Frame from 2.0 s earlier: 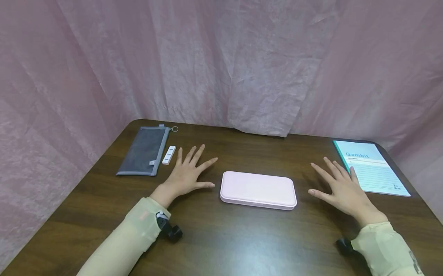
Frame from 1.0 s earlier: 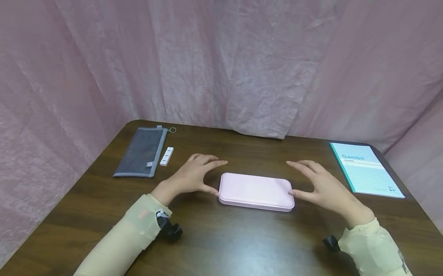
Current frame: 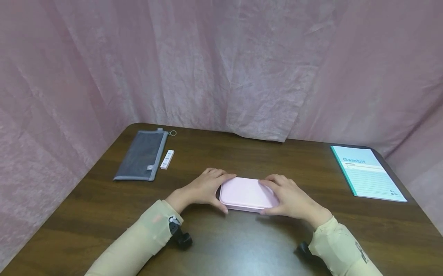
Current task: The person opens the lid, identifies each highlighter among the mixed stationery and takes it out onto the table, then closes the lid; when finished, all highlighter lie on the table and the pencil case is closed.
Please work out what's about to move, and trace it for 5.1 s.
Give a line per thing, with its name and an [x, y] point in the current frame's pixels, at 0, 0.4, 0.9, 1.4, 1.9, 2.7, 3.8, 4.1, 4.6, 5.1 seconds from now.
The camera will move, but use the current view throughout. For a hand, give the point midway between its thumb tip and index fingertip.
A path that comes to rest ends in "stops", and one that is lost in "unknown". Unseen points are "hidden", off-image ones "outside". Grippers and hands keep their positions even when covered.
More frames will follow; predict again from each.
pink pencil case: [256, 195] [256, 194] [256, 194] [256, 194] [257, 196] [257, 195] [258, 192] [258, 190] [259, 186] [258, 184]
left hand: [230, 193] [230, 191] [231, 191] [231, 191] [231, 191] [231, 191] [223, 184] [222, 181] [222, 182] [228, 188]
right hand: [257, 196] [257, 196] [258, 194] [259, 195] [260, 194] [261, 190] [266, 172] [267, 166] [269, 159] [269, 160]

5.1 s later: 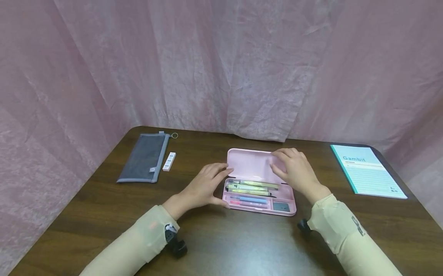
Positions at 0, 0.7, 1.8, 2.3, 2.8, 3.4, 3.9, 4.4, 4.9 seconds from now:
right hand: [269, 159] [267, 162] [270, 168] [276, 172] [275, 182] [272, 191] [265, 194] [261, 192] [261, 192]

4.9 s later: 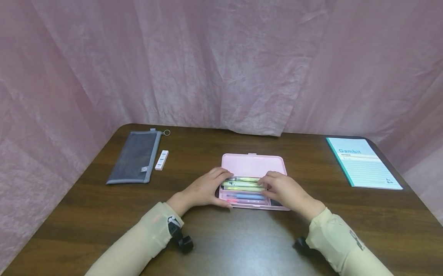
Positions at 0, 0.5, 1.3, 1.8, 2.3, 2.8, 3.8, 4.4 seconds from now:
pale yellow-green highlighter: [246, 189] [247, 187] [261, 180] [275, 173] [293, 170] [306, 172] [313, 179] [313, 180]
right hand: [257, 190] [260, 189] [278, 182] [291, 177] [309, 175] [322, 177] [326, 185] [325, 186]

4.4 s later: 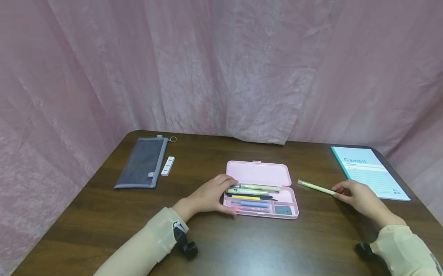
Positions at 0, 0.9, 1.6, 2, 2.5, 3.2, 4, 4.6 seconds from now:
pale green and white highlighter: [248, 192] [248, 192] [248, 192] [248, 192] [248, 192] [247, 192] [250, 192] [258, 188]
right hand: [330, 194] [327, 182] [302, 179] [282, 185] [265, 192] [260, 195] [264, 193] [274, 190]

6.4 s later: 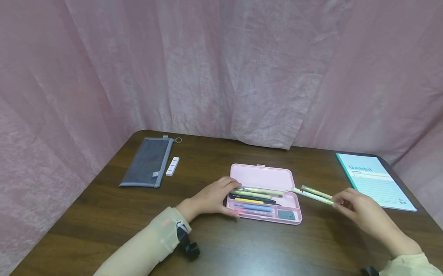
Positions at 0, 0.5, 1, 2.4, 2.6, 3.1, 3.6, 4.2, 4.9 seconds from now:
pale green and white highlighter: [314, 197] [323, 199] [324, 200] [323, 201] [326, 205] stops
right hand: [330, 204] [339, 207] [339, 207] [338, 208] [339, 206] [340, 200] [335, 194] [312, 185] [282, 189]

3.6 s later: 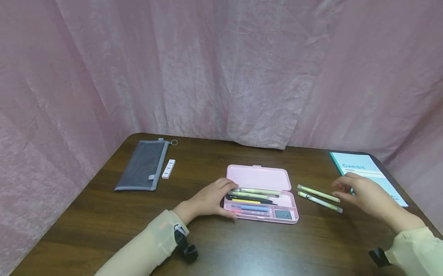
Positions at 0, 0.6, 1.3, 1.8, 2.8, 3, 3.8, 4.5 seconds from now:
pale yellow-green highlighter: [259, 191] [259, 191] [259, 191] [259, 191] [267, 190] [272, 188] [290, 185] [309, 186]
right hand: [330, 192] [308, 184] [279, 189] [269, 194] [277, 193] [282, 191] [303, 189] [321, 190]

